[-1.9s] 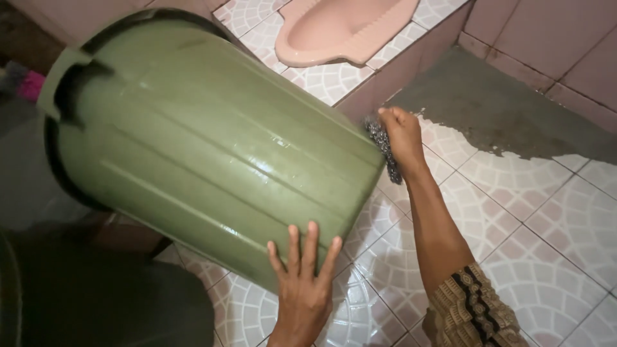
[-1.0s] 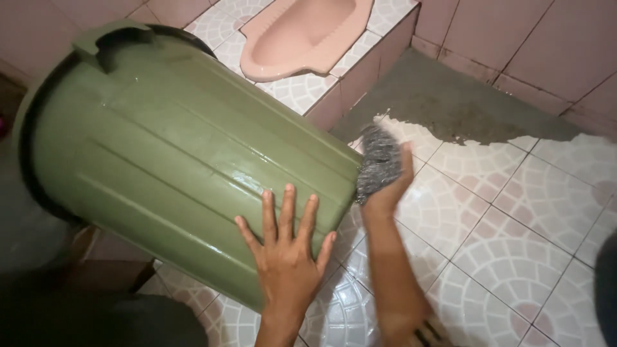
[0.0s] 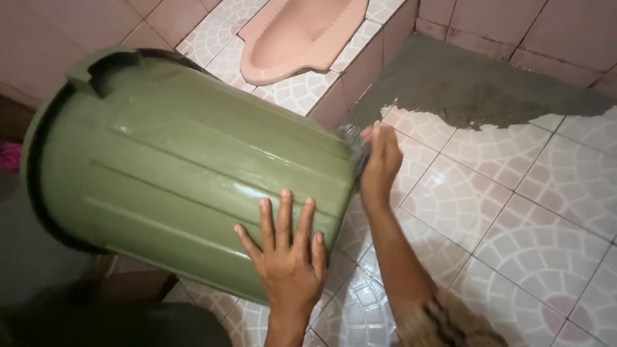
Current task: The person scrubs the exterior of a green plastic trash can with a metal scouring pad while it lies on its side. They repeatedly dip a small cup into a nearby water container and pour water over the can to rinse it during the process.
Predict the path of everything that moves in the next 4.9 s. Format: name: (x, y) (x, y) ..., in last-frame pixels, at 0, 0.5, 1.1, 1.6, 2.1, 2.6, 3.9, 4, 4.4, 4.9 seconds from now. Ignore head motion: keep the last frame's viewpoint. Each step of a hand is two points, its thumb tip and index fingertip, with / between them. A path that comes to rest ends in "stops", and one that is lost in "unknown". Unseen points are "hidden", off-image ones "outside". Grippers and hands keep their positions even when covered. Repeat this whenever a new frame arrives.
green plastic trash can: (188, 173) (186, 173) (175, 167) (180, 168) (178, 169) (180, 168) (182, 168) (181, 164) stops
metal scouring pad: (356, 148) (347, 136) (341, 139) (348, 128) (347, 117) (352, 111) (323, 176) (334, 160) (338, 145) (348, 133)
left hand: (318, 235)/(309, 202) (316, 230)/(311, 197) (317, 230)/(309, 197) (320, 227)/(311, 195) (319, 227)/(311, 195) (314, 226)/(310, 197) (312, 226)/(308, 199) (314, 226)/(310, 200) (310, 234)/(294, 211) (309, 238)/(299, 214)
right hand: (377, 134)/(363, 142) (367, 114)/(353, 125) (362, 115)/(344, 128) (371, 104)/(352, 123) (370, 93)/(355, 110) (375, 90)/(357, 106) (357, 161)/(338, 176) (369, 143)/(345, 158) (373, 116)/(351, 135) (379, 108)/(357, 127)

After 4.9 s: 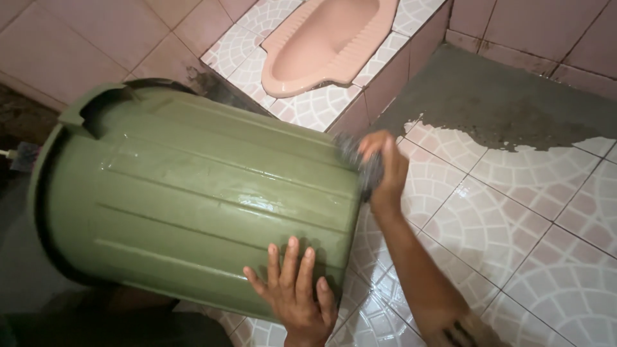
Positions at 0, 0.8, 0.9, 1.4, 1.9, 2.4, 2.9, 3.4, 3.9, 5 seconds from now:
green plastic trash can: (191, 198) (190, 204) (189, 210) (183, 210) (181, 208) (184, 205) (187, 204) (184, 205) (184, 210) (191, 207)
metal scouring pad: (362, 165) (356, 176) (362, 156) (357, 170) (341, 202) (334, 214) (325, 230) (325, 244) (351, 171) (361, 156)
left hand: (320, 277)/(310, 252) (317, 280)/(292, 257) (318, 278)/(293, 254) (316, 285)/(289, 255) (314, 296)/(286, 256) (316, 293)/(287, 254) (316, 296)/(287, 256) stops
right hand: (395, 140)/(373, 158) (388, 159)/(364, 173) (390, 139)/(368, 155) (386, 154)/(360, 168) (378, 191)/(352, 200) (366, 206)/(347, 216) (362, 225)/(343, 232) (358, 243)/(340, 247) (380, 154)/(358, 167) (387, 138)/(365, 154)

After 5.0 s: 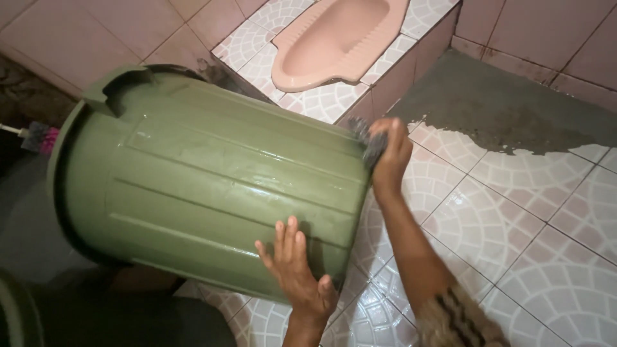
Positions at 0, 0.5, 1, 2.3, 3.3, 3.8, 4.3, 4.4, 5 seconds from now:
metal scouring pad: (369, 144) (371, 148) (357, 164) (368, 134) (370, 146) (355, 152) (348, 169) (364, 138) (361, 143)
left hand: (327, 275)/(298, 233) (327, 277)/(300, 232) (327, 275)/(299, 232) (333, 289)/(303, 252) (331, 271)/(306, 236) (316, 269)/(301, 237) (311, 268)/(297, 236) stops
right hand: (396, 127)/(374, 143) (403, 130)/(376, 144) (386, 140)/(364, 155) (383, 106)/(366, 125) (393, 121)/(372, 142) (381, 128)/(361, 143) (382, 150)/(357, 163) (390, 121)/(366, 137) (389, 128)/(365, 141)

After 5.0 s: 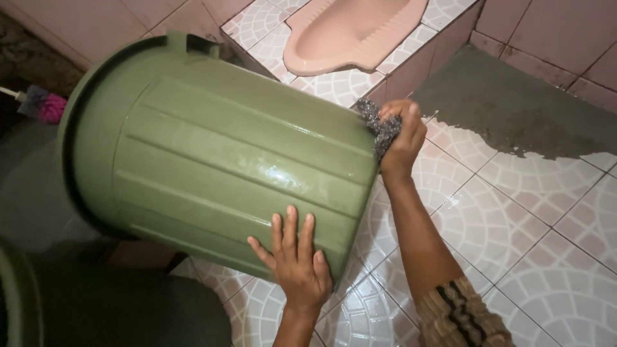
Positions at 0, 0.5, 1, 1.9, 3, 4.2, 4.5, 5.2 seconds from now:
green plastic trash can: (216, 158) (214, 158) (216, 153) (213, 160) (223, 160) (223, 165) (224, 158) (232, 171)
metal scouring pad: (381, 128) (373, 139) (363, 171) (357, 159) (381, 130) (374, 137) (337, 231) (383, 140)
left hand: (317, 249)/(308, 217) (317, 249)/(309, 219) (317, 250)/(309, 220) (311, 251)/(292, 224) (312, 253)/(284, 229) (313, 252)/(291, 226) (317, 255)/(294, 229) (338, 272)/(337, 235)
right hand: (413, 114)/(384, 127) (407, 120)/(379, 136) (399, 167)/(372, 173) (392, 149)/(373, 160) (410, 116)/(386, 129) (403, 124)/(380, 134) (356, 242)/(345, 244) (403, 103)/(385, 121)

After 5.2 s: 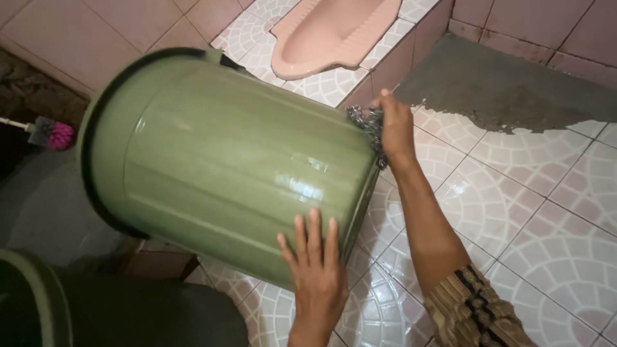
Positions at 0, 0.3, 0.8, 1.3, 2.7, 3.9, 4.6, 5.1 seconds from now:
green plastic trash can: (227, 166) (231, 160) (214, 162) (216, 157) (215, 164) (216, 162) (217, 166) (215, 168)
metal scouring pad: (370, 128) (386, 123) (355, 130) (359, 149) (349, 137) (339, 175) (334, 209) (336, 194)
left hand: (335, 256)/(331, 219) (350, 238)/(334, 198) (319, 231)/(299, 201) (314, 227)/(299, 198) (308, 227)/(291, 199) (306, 227)/(288, 201) (304, 229)/(287, 204) (304, 231)/(287, 205)
right hand: (385, 91)/(371, 110) (410, 95)/(394, 109) (384, 104)/(362, 122) (387, 133)/(364, 145) (374, 125)/(355, 137) (367, 175)/(349, 183) (354, 215)/(340, 222) (373, 169)/(355, 174)

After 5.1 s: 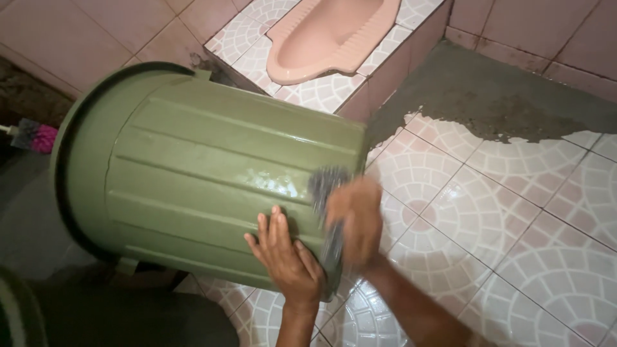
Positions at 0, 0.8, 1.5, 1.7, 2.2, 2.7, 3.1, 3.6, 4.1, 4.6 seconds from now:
green plastic trash can: (206, 178) (206, 167) (225, 175) (228, 170) (210, 166) (211, 166) (204, 165) (206, 167) (206, 175) (213, 174)
metal scouring pad: (328, 205) (337, 167) (382, 135) (388, 130) (349, 124) (382, 133) (369, 157) (357, 157) (353, 141) (359, 126)
left hand: (296, 242)/(279, 215) (337, 259)/(301, 233) (341, 248)/(350, 204) (335, 249)/(309, 211) (315, 244)/(297, 212) (315, 240)/(298, 208) (316, 240)/(298, 208) (313, 240)/(294, 208) (312, 242)/(293, 211) (311, 243)/(292, 214)
right hand: (365, 181)/(346, 185) (361, 151)/(344, 164) (404, 108)/(389, 124) (413, 109)/(393, 123) (380, 95)/(359, 115) (434, 112)/(398, 125) (409, 143)/(381, 152) (369, 151)/(366, 150) (364, 134)/(365, 142) (367, 112)/(369, 121)

